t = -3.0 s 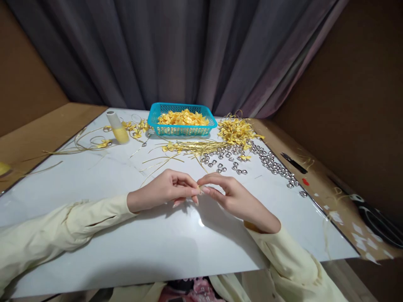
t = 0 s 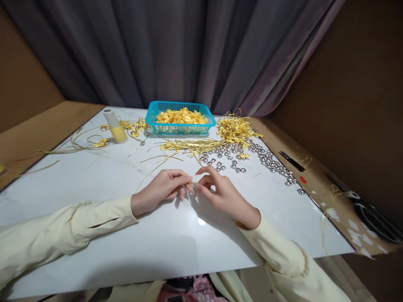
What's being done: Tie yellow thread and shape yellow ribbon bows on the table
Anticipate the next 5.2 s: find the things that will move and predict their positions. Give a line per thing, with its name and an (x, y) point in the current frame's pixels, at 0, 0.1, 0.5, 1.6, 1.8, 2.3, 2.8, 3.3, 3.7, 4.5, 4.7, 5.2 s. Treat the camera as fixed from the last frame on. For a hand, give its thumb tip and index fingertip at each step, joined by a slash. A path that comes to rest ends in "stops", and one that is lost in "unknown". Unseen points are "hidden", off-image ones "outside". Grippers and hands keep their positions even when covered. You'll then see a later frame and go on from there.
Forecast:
thin yellow thread strand: (193, 183) (194, 184) (194, 185) (194, 186) (194, 186) (193, 189) (192, 184) (191, 184) (192, 184) (194, 183) (192, 185) (192, 192)
left hand: (194, 178)/(192, 189) (193, 178)/(191, 189) (194, 179)/(191, 189) (190, 183)/(191, 193) (191, 186)/(192, 194) (191, 183)/(192, 193) (192, 179)/(190, 192) (192, 179)/(185, 193) (192, 179)/(190, 193) (190, 182)/(196, 185) (188, 174)/(193, 181) (206, 191)/(195, 206)
right hand: (198, 185)/(197, 178) (199, 188)/(199, 179) (199, 188)/(197, 189) (202, 188)/(196, 187) (202, 187)/(196, 188) (192, 194)/(201, 188) (194, 190)/(198, 179) (189, 190)/(199, 178) (191, 185)/(202, 184) (196, 187)/(189, 191) (197, 185)/(191, 192) (193, 199)/(190, 190)

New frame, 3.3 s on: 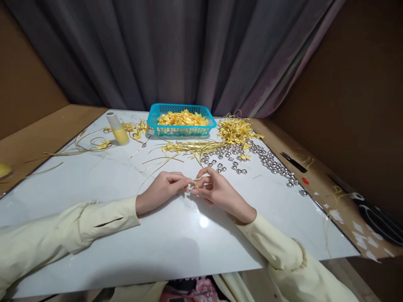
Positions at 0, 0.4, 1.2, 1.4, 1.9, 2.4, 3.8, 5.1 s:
thin yellow thread strand: (191, 185) (192, 186) (194, 184) (193, 186) (192, 194) (192, 202) (190, 199) (190, 194)
left hand: (193, 180)/(186, 194) (192, 181)/(191, 194) (190, 183)/(196, 186) (188, 175)/(193, 182) (206, 192)/(196, 207) (198, 197)/(189, 205) (192, 193)/(191, 206) (151, 199)/(147, 212)
right hand: (189, 191)/(199, 179) (191, 186)/(202, 186) (196, 188)/(189, 192) (197, 186)/(192, 193) (193, 200)/(191, 191) (197, 202)/(196, 189) (194, 197)/(198, 206) (233, 191)/(234, 185)

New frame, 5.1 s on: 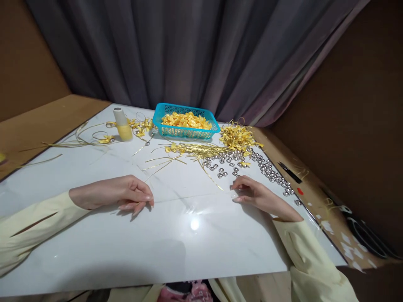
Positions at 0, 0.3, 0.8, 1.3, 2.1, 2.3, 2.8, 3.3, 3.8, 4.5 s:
thin yellow thread strand: (192, 196) (191, 200) (187, 202) (182, 204) (181, 200) (180, 200) (189, 199) (187, 200) (196, 197) (173, 218)
left hand: (154, 199)/(149, 212) (150, 201)/(143, 213) (141, 207)/(132, 219) (127, 209)/(117, 221) (123, 202)/(120, 216) (125, 195)/(118, 208) (143, 191)/(133, 187) (136, 196)/(124, 198) (154, 216)/(165, 192) (176, 257)/(152, 278)
right hand: (235, 196)/(234, 190) (233, 193)/(239, 197) (234, 193)/(240, 198) (233, 194)/(240, 198) (232, 193)/(240, 197) (233, 193)/(240, 197) (232, 194)/(240, 197) (236, 192)/(242, 196) (244, 186)/(249, 191) (190, 262)/(193, 269)

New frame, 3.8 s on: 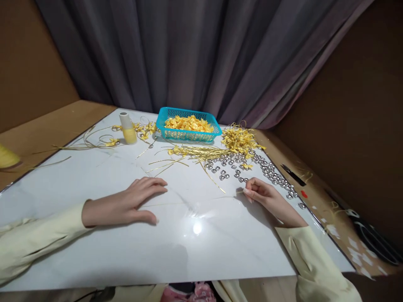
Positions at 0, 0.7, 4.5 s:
thin yellow thread strand: (198, 199) (176, 219) (327, 174)
left hand: (157, 217)/(167, 193) (179, 257)/(155, 277) (159, 222)/(149, 240)
right hand: (246, 188)/(251, 193) (192, 263)/(196, 270) (334, 167)/(328, 171)

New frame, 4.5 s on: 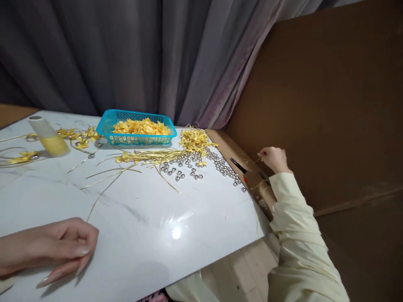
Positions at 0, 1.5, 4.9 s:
left hand: (93, 244)/(81, 269) (97, 235)/(88, 251) (155, 190)/(162, 182)
right hand: (260, 154)/(257, 158) (131, 217)/(120, 225) (272, 144)/(267, 139)

